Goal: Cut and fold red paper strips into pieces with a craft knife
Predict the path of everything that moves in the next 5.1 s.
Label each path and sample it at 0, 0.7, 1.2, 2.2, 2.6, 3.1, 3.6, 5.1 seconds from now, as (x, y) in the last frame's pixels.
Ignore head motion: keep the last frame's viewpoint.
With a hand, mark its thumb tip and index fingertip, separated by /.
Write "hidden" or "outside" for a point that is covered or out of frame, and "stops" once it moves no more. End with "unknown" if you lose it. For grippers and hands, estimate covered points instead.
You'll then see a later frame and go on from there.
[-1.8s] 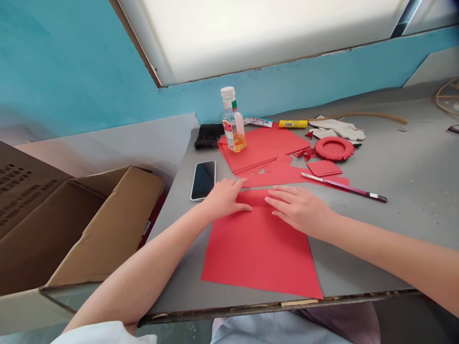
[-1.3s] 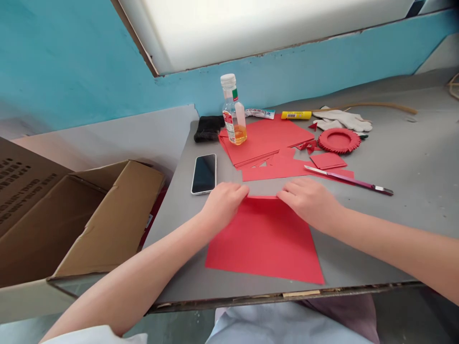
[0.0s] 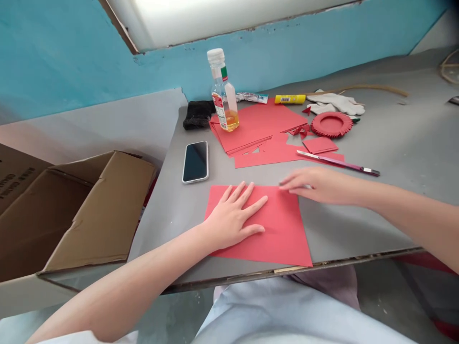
red paper sheet: (262, 224) (267, 215) (271, 212) stops
left hand: (265, 231)/(268, 199) (247, 197)/(243, 193) (243, 190)/(249, 192) (270, 234)/(258, 195) (265, 237)/(245, 194) (282, 254)/(268, 202) (280, 257)/(274, 206) (247, 248)/(253, 212)
right hand: (291, 194)/(279, 195) (277, 178)/(275, 179) (282, 182)/(282, 189) (276, 207)/(264, 191) (276, 206)/(263, 192) (277, 207)/(261, 191) (304, 199)/(291, 182) (290, 207)/(273, 200)

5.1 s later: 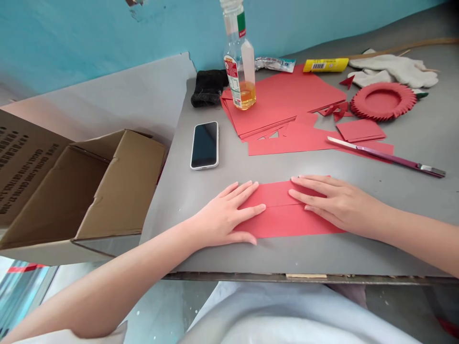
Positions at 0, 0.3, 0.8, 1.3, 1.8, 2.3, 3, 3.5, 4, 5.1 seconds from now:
red paper sheet: (285, 207) (284, 209) (285, 209) (287, 208) (285, 209) (274, 207) (262, 209) stops
purple craft knife: (387, 157) (387, 157) (387, 157) (387, 157) (387, 157) (382, 157) (371, 226) (363, 227) (358, 206) (323, 185)
left hand: (257, 246)/(265, 207) (230, 241)/(241, 211) (295, 232)/(290, 189) (290, 250)/(300, 204) (217, 231)/(230, 211) (278, 204)/(284, 186) (266, 176)/(276, 174) (296, 210)/(300, 192) (295, 254)/(311, 210) (298, 255)/(311, 212)
right hand: (309, 205)/(290, 196) (312, 217)/(290, 205) (309, 224)/(289, 202) (337, 222)/(313, 205) (359, 210)/(334, 202) (398, 167)/(380, 160) (404, 234)/(366, 216) (393, 237)/(361, 219) (398, 216)/(357, 206) (345, 189)/(316, 183)

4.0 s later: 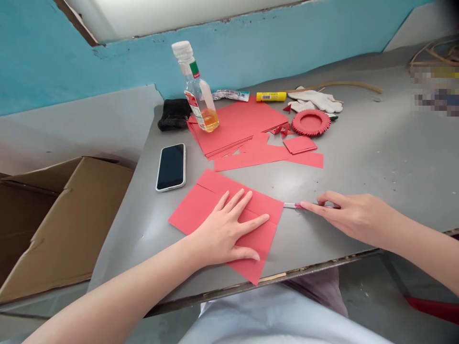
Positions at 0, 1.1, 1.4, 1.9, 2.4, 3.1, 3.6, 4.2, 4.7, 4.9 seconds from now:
red paper sheet: (229, 222) (229, 224) (232, 225) hidden hidden (233, 225) (235, 211) (242, 214) (240, 199) (242, 218)
purple craft knife: (305, 205) (279, 192) (270, 186) (253, 176) (238, 170) (277, 201) (281, 160) (271, 143) (279, 150) (282, 151)
narrow red paper strip: hidden hidden hidden hidden hidden (239, 178) (274, 156) (269, 156) (258, 163) (258, 163)
right hand: (333, 210)/(304, 206) (294, 193)/(272, 190) (286, 187)/(263, 185) (264, 177)/(247, 175) (248, 171)/(232, 168) (279, 198)/(263, 189) (277, 165)/(279, 164) (266, 151)/(260, 144) (271, 163)/(263, 155) (257, 192)/(247, 181)

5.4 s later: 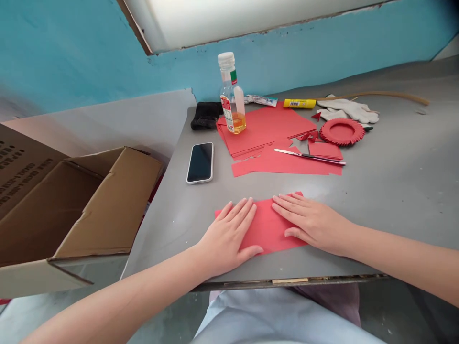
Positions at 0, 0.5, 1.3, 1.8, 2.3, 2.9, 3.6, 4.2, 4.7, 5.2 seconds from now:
left hand: (261, 250)/(257, 208) (250, 222)/(253, 196) (241, 225)/(252, 217) (268, 281)/(274, 234) (266, 284)/(277, 241) (266, 287)/(277, 241) (242, 296)/(259, 244) (230, 293)/(247, 247) (232, 298)/(249, 252) (243, 308)/(261, 248)
right hand: (287, 228)/(274, 207) (278, 212)/(275, 200) (293, 226)/(276, 216) (288, 242)/(273, 225) (291, 242)/(273, 230) (291, 242)/(272, 230) (291, 240)/(275, 227) (279, 251)/(263, 233) (277, 241)/(259, 235) (278, 241)/(259, 234)

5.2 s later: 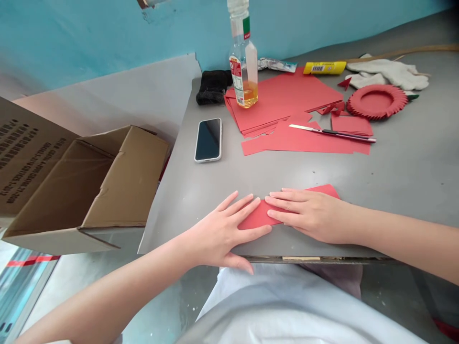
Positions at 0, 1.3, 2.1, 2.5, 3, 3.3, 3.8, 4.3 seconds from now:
red paper sheet: (285, 208) (280, 183) stops
purple craft knife: (333, 133) (331, 132) (347, 174) (357, 200) (355, 198) stops
left hand: (253, 279)/(271, 227) (287, 198)/(291, 181) (271, 183)/(287, 179) (296, 244)/(305, 195) (315, 258)/(322, 205) unknown
right hand: (290, 221)/(270, 214) (339, 136)/(331, 133) unknown

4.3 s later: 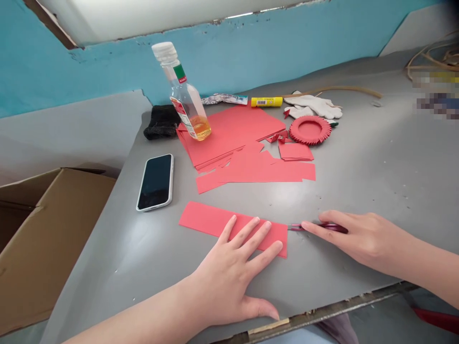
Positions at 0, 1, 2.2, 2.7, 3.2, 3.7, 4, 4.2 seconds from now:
purple craft knife: (311, 227) (338, 196) (342, 198) stops
left hand: (280, 329)/(281, 245) (241, 219)/(259, 207) (236, 228)/(243, 222) (239, 226)/(244, 223) (227, 232)/(237, 221) (228, 235)/(235, 228) (226, 238)/(235, 233) (228, 239)/(235, 235)
right hand: (344, 232)/(310, 226) (358, 201)/(332, 191) (266, 219)/(253, 211) (263, 217)/(252, 210) (258, 217)/(243, 208) (254, 225)/(239, 214) stops

